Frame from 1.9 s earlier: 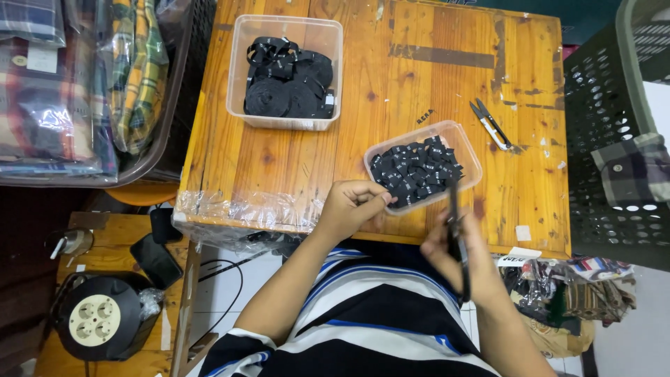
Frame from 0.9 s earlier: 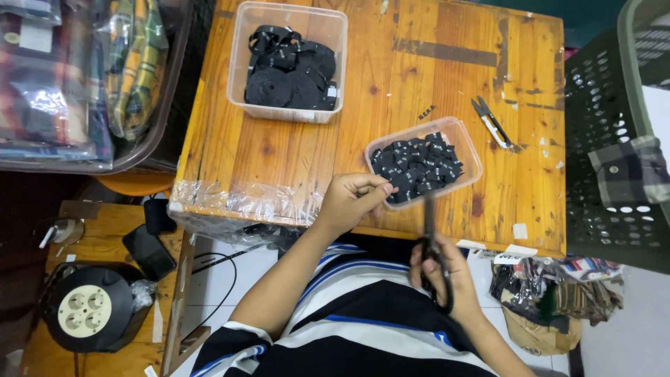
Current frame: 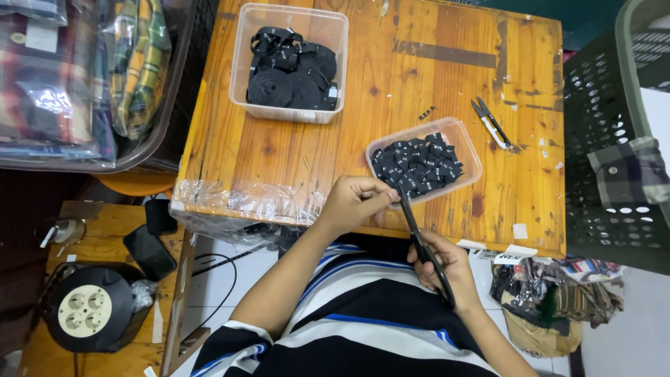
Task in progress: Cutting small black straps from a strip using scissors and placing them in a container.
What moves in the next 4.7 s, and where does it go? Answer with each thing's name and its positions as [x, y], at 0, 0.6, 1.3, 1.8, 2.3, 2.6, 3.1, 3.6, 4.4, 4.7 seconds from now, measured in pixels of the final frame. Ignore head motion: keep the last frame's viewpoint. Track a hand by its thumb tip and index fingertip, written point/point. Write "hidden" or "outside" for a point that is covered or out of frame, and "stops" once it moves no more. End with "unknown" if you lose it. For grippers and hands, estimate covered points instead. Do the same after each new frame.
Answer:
large black scissors: [423, 246] [421, 241] [420, 240] [420, 239] [420, 239] [421, 237] [464, 214] [427, 183] [459, 244] [436, 250]
right hand: [423, 263]/[417, 231] [426, 254]/[411, 231] [423, 252]/[410, 232] [422, 251]/[410, 233] [422, 249]/[411, 234] [422, 248]/[411, 236] [448, 218]/[453, 193] [403, 200]/[425, 169] [455, 276]/[445, 222] [439, 263]/[416, 232]

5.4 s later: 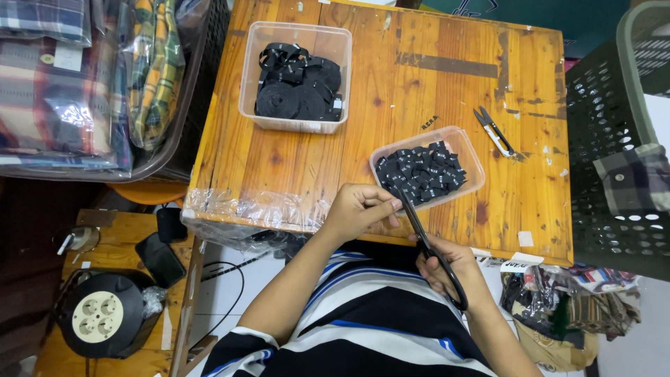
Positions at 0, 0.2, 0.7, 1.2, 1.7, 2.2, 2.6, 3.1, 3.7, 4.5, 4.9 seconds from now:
large black scissors: [428, 247] [428, 247] [428, 247] [427, 246] [427, 248] [471, 242] [441, 221] [457, 200] [473, 260] [430, 248] [428, 246]
black label strip: [401, 201] [401, 202] [401, 202] [400, 201] [401, 201] [402, 203] [406, 205] [414, 209] [404, 203] stops
left hand: [400, 203]/[402, 209] [400, 205]/[403, 209] [400, 204]/[402, 210] [400, 205]/[404, 209] [401, 204]/[406, 208] [400, 202]/[403, 208] [405, 204]/[406, 213] [407, 217]/[411, 214] [399, 205]/[402, 208] stops
right hand: [429, 259]/[408, 239] [429, 259]/[408, 241] [426, 256]/[408, 242] [423, 253]/[408, 244] [422, 256]/[410, 235] [487, 265]/[452, 222] [405, 218]/[431, 197] [422, 203]/[447, 185] [464, 285]/[446, 237] [424, 251]/[407, 239] [420, 249]/[407, 249]

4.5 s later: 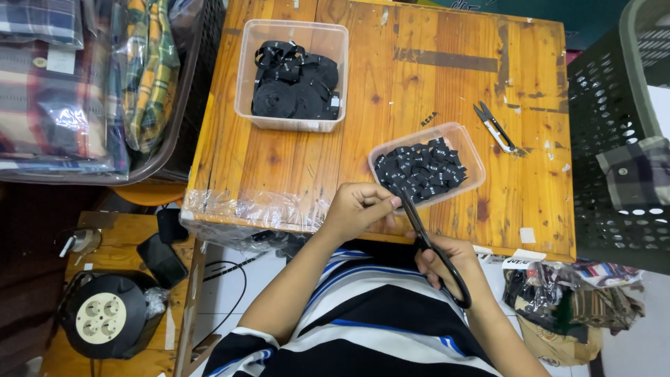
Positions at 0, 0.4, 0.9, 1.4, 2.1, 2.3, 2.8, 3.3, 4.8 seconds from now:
large black scissors: [429, 247] [427, 245] [427, 244] [426, 244] [446, 214] [442, 210] [465, 206] [440, 258] [431, 250]
black label strip: [401, 200] [399, 200] [399, 201] [399, 201] [408, 214] [408, 213] [407, 209] [403, 201] [400, 204]
left hand: [399, 202]/[401, 207] [396, 203]/[401, 207] [397, 203]/[402, 209] [397, 202]/[401, 208] [408, 219]/[410, 224] [409, 218]/[411, 225] [402, 217]/[409, 215] [396, 204]/[400, 208] [397, 208]/[404, 209]
right hand: [423, 250]/[406, 238] [419, 249]/[406, 248] [419, 248]/[408, 255] [417, 250]/[407, 239] [409, 225]/[430, 193] [405, 219]/[424, 190] [440, 217]/[451, 190] [450, 282]/[417, 251] [432, 259]/[411, 243]

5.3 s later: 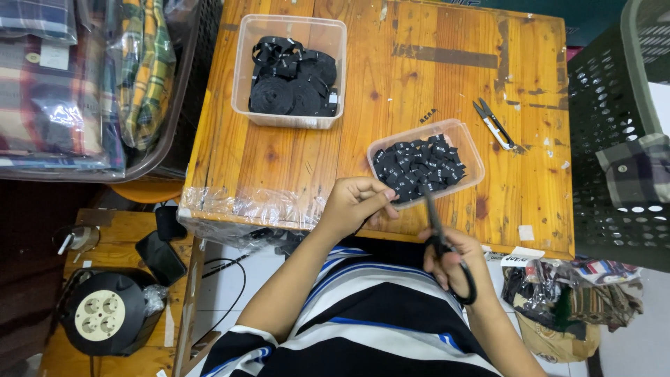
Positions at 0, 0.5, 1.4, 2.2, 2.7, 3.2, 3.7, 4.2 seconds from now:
large black scissors: [442, 246] [441, 207] [461, 196] [435, 249] [432, 244] stops
black label strip: [396, 196] [407, 211] [409, 204] [405, 198] stops
left hand: [393, 195]/[399, 198] [406, 215]/[407, 220] [406, 210]/[410, 205] [397, 201]/[402, 206] [401, 208]/[404, 209] stops
right hand: [451, 254]/[422, 233] [405, 222]/[424, 189] [427, 203]/[456, 172] [422, 254]/[412, 239] [423, 250]/[412, 233] [424, 250]/[415, 232] [420, 250]/[411, 233] [419, 251]/[412, 237]

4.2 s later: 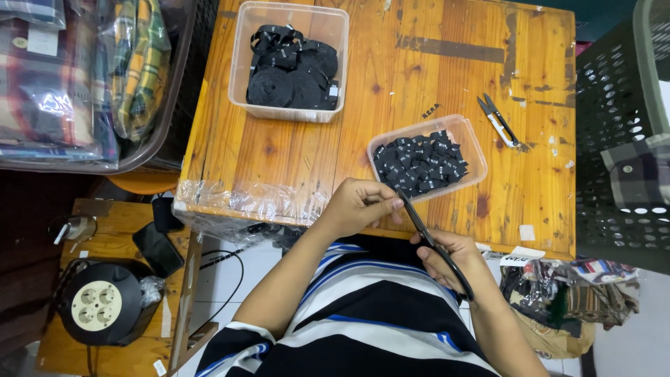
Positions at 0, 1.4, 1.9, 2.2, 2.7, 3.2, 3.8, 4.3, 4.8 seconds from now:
large black scissors: [431, 243] [478, 201] [447, 253] [435, 246] [428, 240] stops
black label strip: [403, 201] [419, 211] [407, 197] [407, 194] [404, 194] stops
left hand: [402, 202]/[404, 209] [410, 222]/[409, 222] [399, 199]/[403, 203] stops
right hand: [418, 250]/[411, 234] [436, 208]/[461, 187] [434, 268]/[425, 245] [428, 260]/[416, 233] [422, 249]/[408, 233] [422, 242]/[406, 232] [421, 242]/[407, 233] [418, 243]/[407, 233] [416, 245]/[406, 234]

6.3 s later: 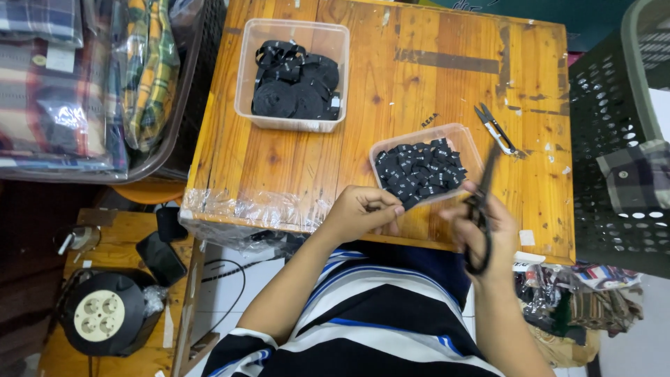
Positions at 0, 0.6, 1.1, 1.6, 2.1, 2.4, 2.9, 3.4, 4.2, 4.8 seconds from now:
large black scissors: [481, 209] [434, 255] [429, 250] [429, 247] [429, 247] [429, 246] [431, 245] [437, 210] [486, 198] [435, 255]
right hand: [451, 219]/[465, 185] [445, 265]/[410, 246] [432, 256]/[407, 238] [444, 250]/[406, 242] [439, 252]/[409, 244] [436, 252]/[409, 244] [441, 251]/[414, 242] [400, 219]/[422, 189] [464, 202]/[470, 184] [425, 272]/[414, 249]

